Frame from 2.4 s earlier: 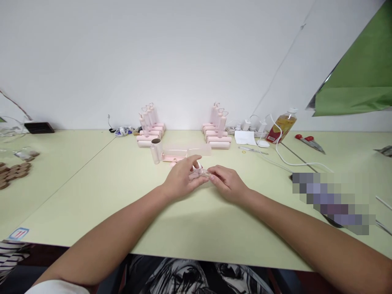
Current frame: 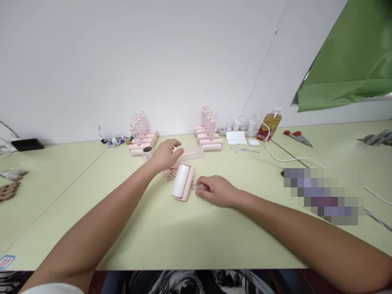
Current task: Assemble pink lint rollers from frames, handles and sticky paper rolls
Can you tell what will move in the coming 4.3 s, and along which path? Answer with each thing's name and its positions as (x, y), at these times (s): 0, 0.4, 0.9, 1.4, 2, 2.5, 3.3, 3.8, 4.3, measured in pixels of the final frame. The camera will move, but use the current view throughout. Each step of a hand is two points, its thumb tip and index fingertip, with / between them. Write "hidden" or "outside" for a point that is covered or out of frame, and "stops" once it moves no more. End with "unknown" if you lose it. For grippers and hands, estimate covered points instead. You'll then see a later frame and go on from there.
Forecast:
pink lint roller with clear handle: (186, 183) (189, 176) (193, 164) (196, 159) (190, 134) (165, 132) stops
clear plastic roller cover: (194, 154) (196, 152) (182, 149) (194, 155) (187, 146) (165, 138) stops
left hand: (182, 149)/(181, 147) (192, 155)/(192, 146) (184, 148)/(182, 145) (198, 166)/(195, 150) (190, 137)/(187, 133) (165, 122)/(161, 119) (173, 123)/(170, 117) (175, 170)/(172, 169) (151, 155)/(144, 148)
right hand: (198, 192)/(199, 190) (199, 187)/(201, 188) (199, 178)/(202, 179) (201, 176)/(203, 178) (205, 171)/(201, 172) (202, 175)/(200, 177) (200, 180)/(197, 181) stops

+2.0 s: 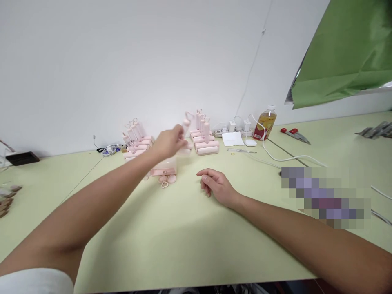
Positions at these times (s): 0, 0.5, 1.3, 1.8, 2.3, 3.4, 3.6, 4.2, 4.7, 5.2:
pink lint roller with clear handle: (184, 139) (160, 138) stops
clear plastic roller cover: (183, 151) (161, 144) stops
white sticky paper roll: (144, 163) (144, 163) (144, 163) (144, 163) (142, 163) (198, 189) (205, 185) stops
pink handle cap with heart loop: (164, 184) (164, 184) (164, 184) (164, 184) (164, 184) hidden hidden (152, 186) hidden hidden
left hand: (184, 142)/(182, 138) (160, 127)/(156, 124) (168, 128)/(165, 123) (172, 176)/(169, 175) (146, 162)/(139, 155) (189, 178)/(189, 189) (187, 185)/(184, 185) (155, 181)/(152, 186) (165, 181)/(161, 182) (167, 191)/(161, 192)
right hand: (202, 176)/(198, 177) (199, 180)/(197, 183) (197, 185)/(194, 186) (196, 186)/(194, 188) (196, 187)/(194, 188) (197, 210)/(192, 181) (197, 194)/(198, 183) (196, 188)/(199, 182) stops

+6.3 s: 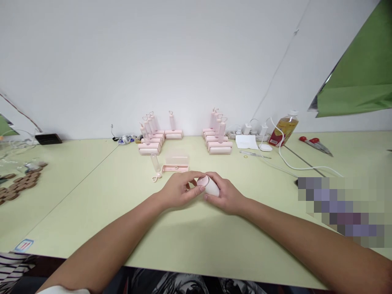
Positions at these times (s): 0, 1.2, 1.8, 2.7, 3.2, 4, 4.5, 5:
round pink end cap: (203, 181) (208, 173) (210, 173) (210, 174) (208, 176) (207, 180) stops
left hand: (204, 188)/(207, 177) (208, 193)/(202, 159) (210, 199)/(211, 169) (211, 200)/(214, 171) (209, 196)/(205, 162) (204, 187)/(212, 178) (204, 189)/(209, 180) (203, 186)/(206, 183)
right hand: (204, 196)/(201, 178) (206, 187)/(209, 183) (207, 188)/(207, 182) (206, 190)/(205, 183) (205, 190)/(205, 183) (205, 194)/(201, 185) (205, 196)/(201, 187) (205, 193)/(203, 187)

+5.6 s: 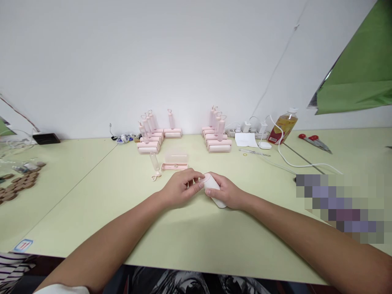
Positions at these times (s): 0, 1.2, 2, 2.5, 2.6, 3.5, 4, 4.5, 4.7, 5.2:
left hand: (203, 185)/(205, 179) (204, 184)/(205, 179) (202, 190)/(204, 182) (202, 190)/(204, 185) (202, 190)/(203, 186) (202, 191)/(198, 192) stops

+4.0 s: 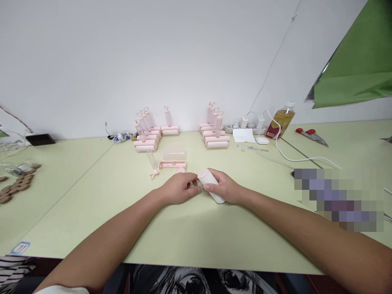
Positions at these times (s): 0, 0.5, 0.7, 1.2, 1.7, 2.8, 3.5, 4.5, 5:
left hand: (201, 189)/(195, 189) (200, 189)/(196, 189) (200, 189)/(195, 189) (201, 189)/(196, 189) (201, 189)/(196, 189) (201, 189)/(196, 188) (203, 188)/(208, 172) (202, 185)/(202, 177) (202, 186)/(198, 176)

